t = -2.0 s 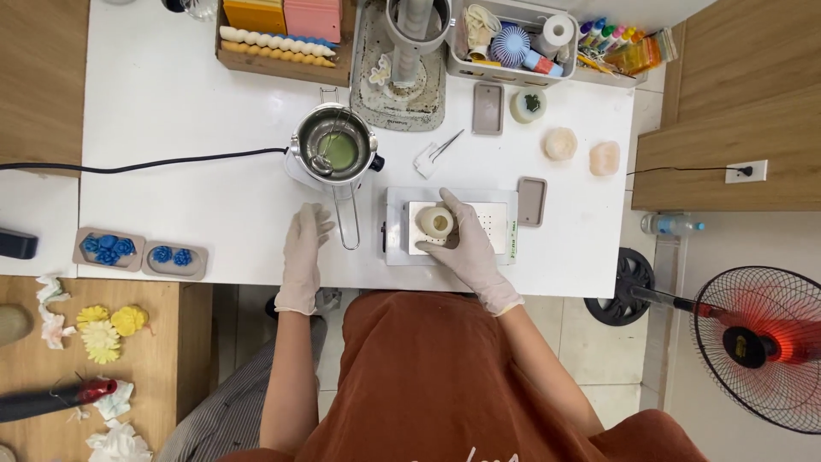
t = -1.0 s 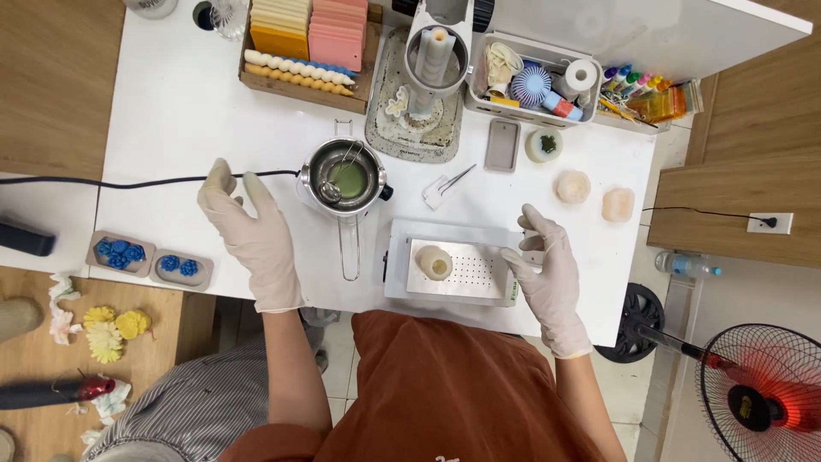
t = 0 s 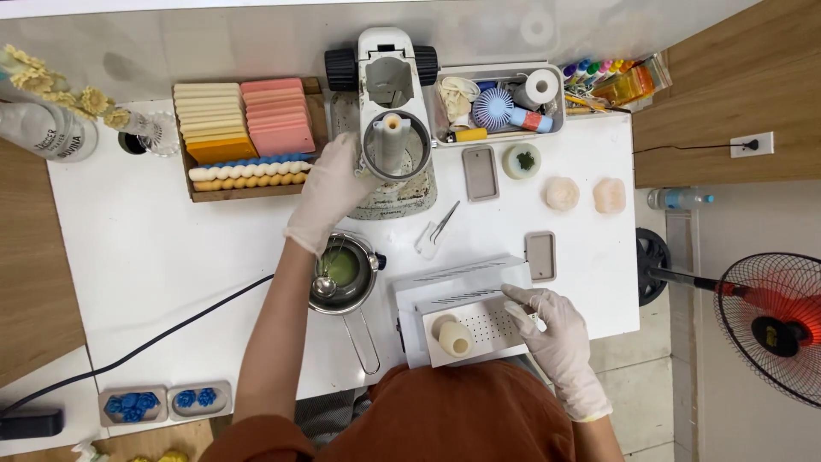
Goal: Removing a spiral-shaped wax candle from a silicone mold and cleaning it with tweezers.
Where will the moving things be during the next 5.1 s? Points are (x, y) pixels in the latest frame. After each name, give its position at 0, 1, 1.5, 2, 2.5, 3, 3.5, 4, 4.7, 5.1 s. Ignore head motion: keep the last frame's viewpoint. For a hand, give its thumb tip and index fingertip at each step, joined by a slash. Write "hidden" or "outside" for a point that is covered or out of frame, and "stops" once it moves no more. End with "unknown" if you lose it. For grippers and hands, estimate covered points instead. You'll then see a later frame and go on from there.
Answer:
long translucent silicone mold: (393, 139) (388, 143) (401, 133) (486, 155) (483, 232) (523, 267) (535, 294) (567, 321) (524, 329) (524, 338)
peach spiral candle: (393, 132) (389, 138) (407, 125) (481, 155) (484, 236) (523, 271) (536, 301) (564, 324) (521, 333) (518, 341)
left hand: (380, 174)/(359, 144) (392, 160)/(379, 147) (391, 175)/(367, 134) (440, 249)/(410, 183) (517, 278)/(514, 222) (556, 325)/(535, 250) (560, 331)/(554, 264) (570, 344)/(572, 323) (543, 295)/(554, 307) (549, 308)/(540, 299)
right hand: (506, 309)/(508, 289) (410, 182)/(420, 111) (405, 142)/(420, 104) (610, 180)/(609, 161) (529, 344)/(562, 278) (529, 341)/(583, 305) (580, 358)/(622, 324) (614, 367)/(617, 328) (594, 281)/(574, 298) (608, 287)/(581, 308)

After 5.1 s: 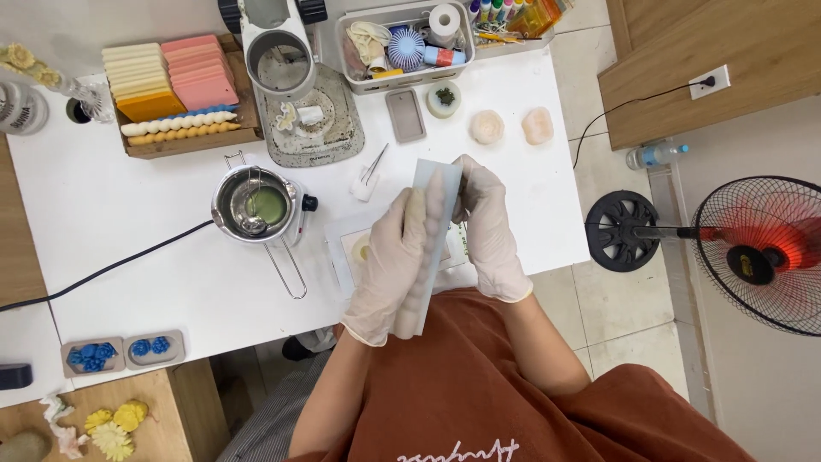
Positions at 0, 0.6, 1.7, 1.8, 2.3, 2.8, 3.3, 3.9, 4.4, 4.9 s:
long translucent silicone mold: (427, 246) (431, 274) (410, 270) (412, 271) (382, 251) (391, 251) (392, 244) (370, 220) (377, 222) (405, 228)
peach spiral candle: (422, 250) (429, 277) (408, 273) (410, 274) (381, 254) (392, 255) (391, 247) (370, 223) (374, 226) (404, 228)
left hand: (418, 194)/(428, 200) (414, 208)/(440, 209) (387, 217)/(392, 209) (386, 210)/(396, 208) (337, 203)/(376, 199) (345, 196)/(381, 191) (350, 193)/(383, 192) (324, 186)/(351, 166) (328, 180)/(352, 152) (373, 192)/(403, 176)
right hand: (470, 166)/(455, 195) (462, 168)/(443, 197) (417, 213)/(410, 226) (424, 214)/(419, 231) (395, 251)/(403, 263) (414, 246)/(405, 259) (414, 241)/(417, 246) (403, 245)/(408, 255) (388, 301)/(403, 258) (416, 214)/(421, 223)

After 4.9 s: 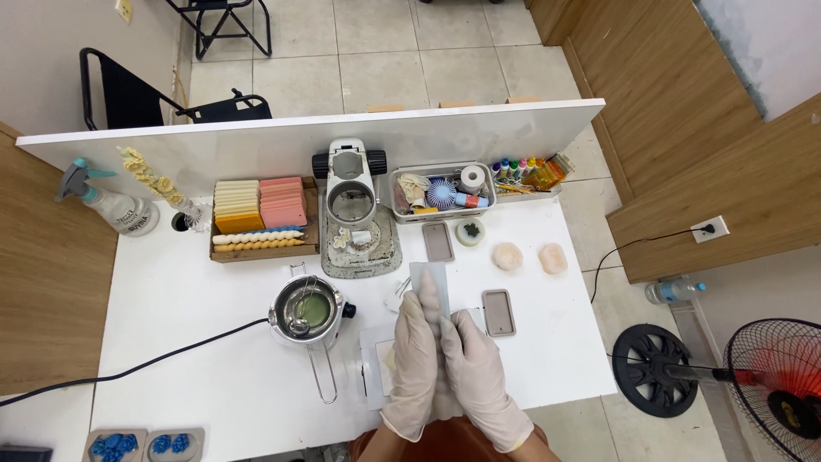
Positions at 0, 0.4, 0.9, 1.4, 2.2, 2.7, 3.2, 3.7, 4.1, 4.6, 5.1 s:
long translucent silicone mold: (434, 336) (439, 344) (453, 315) (454, 352) (444, 358) (446, 360) (447, 355) (449, 339) (451, 354) stops
peach spiral candle: (432, 336) (437, 347) (450, 315) hidden hidden hidden hidden hidden hidden hidden hidden
left hand: (408, 302)/(434, 291) (414, 298)/(440, 301) (463, 327)/(430, 288) (457, 335)/(439, 294) (449, 358)/(445, 295) (450, 354)/(454, 309) (450, 348)/(457, 305) (459, 345)/(432, 288) (457, 365)/(436, 307) (457, 364)/(449, 300) (455, 350)/(444, 315)
right hand: (444, 323)/(447, 333) (457, 321)/(443, 330) (464, 317)/(470, 325) (460, 327)/(463, 339) (445, 335)/(453, 351) (448, 335)/(456, 355) (457, 326)/(458, 349) (456, 319)/(463, 301) (456, 343)/(458, 334) (471, 336)/(460, 336) (456, 306)/(465, 322)

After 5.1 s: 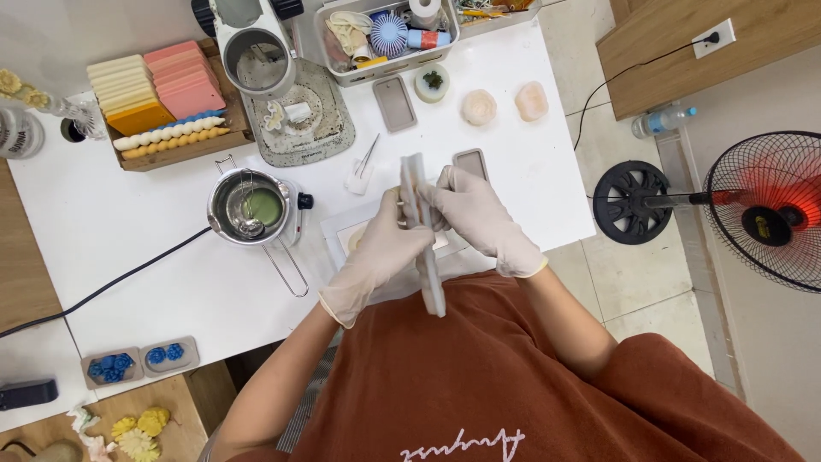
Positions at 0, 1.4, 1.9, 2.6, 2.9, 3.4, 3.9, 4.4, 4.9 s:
long translucent silicone mold: (422, 235) (409, 223) (413, 210) (414, 207) (413, 193) (411, 177) (423, 177) (429, 185) (442, 197)
peach spiral candle: hidden (402, 210) (407, 213) (408, 202) (388, 199) (391, 188) (402, 186) (407, 196) (423, 210)
left hand: (426, 234)/(412, 197) (406, 217)/(410, 195) (424, 216)/(414, 188) (410, 221)/(440, 185) (384, 210)/(406, 190) (367, 143)/(391, 156) (379, 155)/(401, 163) (382, 159)/(406, 175) (406, 160)/(416, 154)
right hand: (422, 186)/(434, 202) (425, 225)/(427, 238) (433, 214)/(433, 224) (433, 215)/(435, 227) (451, 196)/(442, 206) (451, 183)/(451, 198) (416, 185)/(417, 171) (424, 187)/(420, 168) (441, 169)/(434, 155)

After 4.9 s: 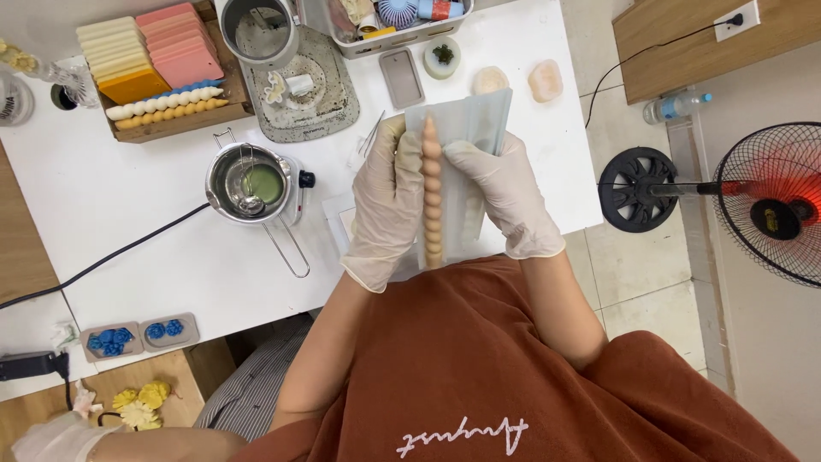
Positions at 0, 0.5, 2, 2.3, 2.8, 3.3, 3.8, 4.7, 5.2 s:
long translucent silicone mold: (453, 177) (462, 178) (458, 195) (446, 201) (444, 211) (446, 211) (452, 190) (443, 184) (450, 179)
peach spiral candle: (432, 190) (437, 188) (434, 201) (422, 209) (420, 217) (425, 216) (429, 192) (423, 188) (432, 182)
left hand: (417, 136)/(428, 130) (437, 143)/(437, 141) (428, 160)/(441, 171) (412, 158)/(425, 184) (410, 160)/(420, 194) (411, 159)/(426, 183) (419, 171)/(429, 199) (409, 168)/(416, 194) (420, 179)/(424, 203)
right hand: (453, 147)/(445, 131) (460, 142)/(455, 137) (463, 130)/(452, 130) (438, 152)/(437, 138) (438, 182)/(436, 153) (445, 173)/(439, 148) (438, 191)/(445, 141) (435, 203)/(432, 148) (440, 203)/(446, 142)

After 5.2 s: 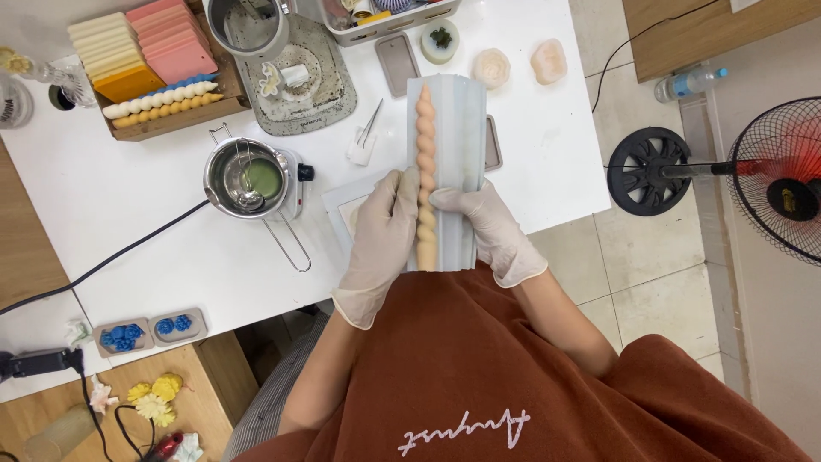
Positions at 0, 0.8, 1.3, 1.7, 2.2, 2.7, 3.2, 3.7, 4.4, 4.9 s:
long translucent silicone mold: (445, 173) (445, 165) (448, 155) (451, 151) (447, 150) (442, 154) (455, 145) (440, 145) (433, 171) (429, 170)
peach spiral candle: (426, 177) (421, 168) (424, 158) (426, 153) (423, 153) (422, 155) (430, 148) (414, 155) (410, 183) (405, 183)
left hand: (412, 175)/(418, 199) (404, 179)/(416, 187) (409, 182)/(414, 210) (409, 184)/(417, 206) (408, 181)/(409, 201) (408, 183)/(414, 200) (407, 161)/(414, 183) (396, 127)/(421, 153) (389, 138)/(413, 168) (380, 136)/(408, 170)
right hand: (435, 198)/(442, 135) (437, 193)/(446, 135) (434, 200)/(442, 140) (432, 198)/(469, 105) (433, 216)/(434, 206) (435, 216)/(427, 187) (440, 208)/(462, 107) (440, 178)/(433, 165) (432, 192)/(428, 178) (426, 191)/(425, 173)

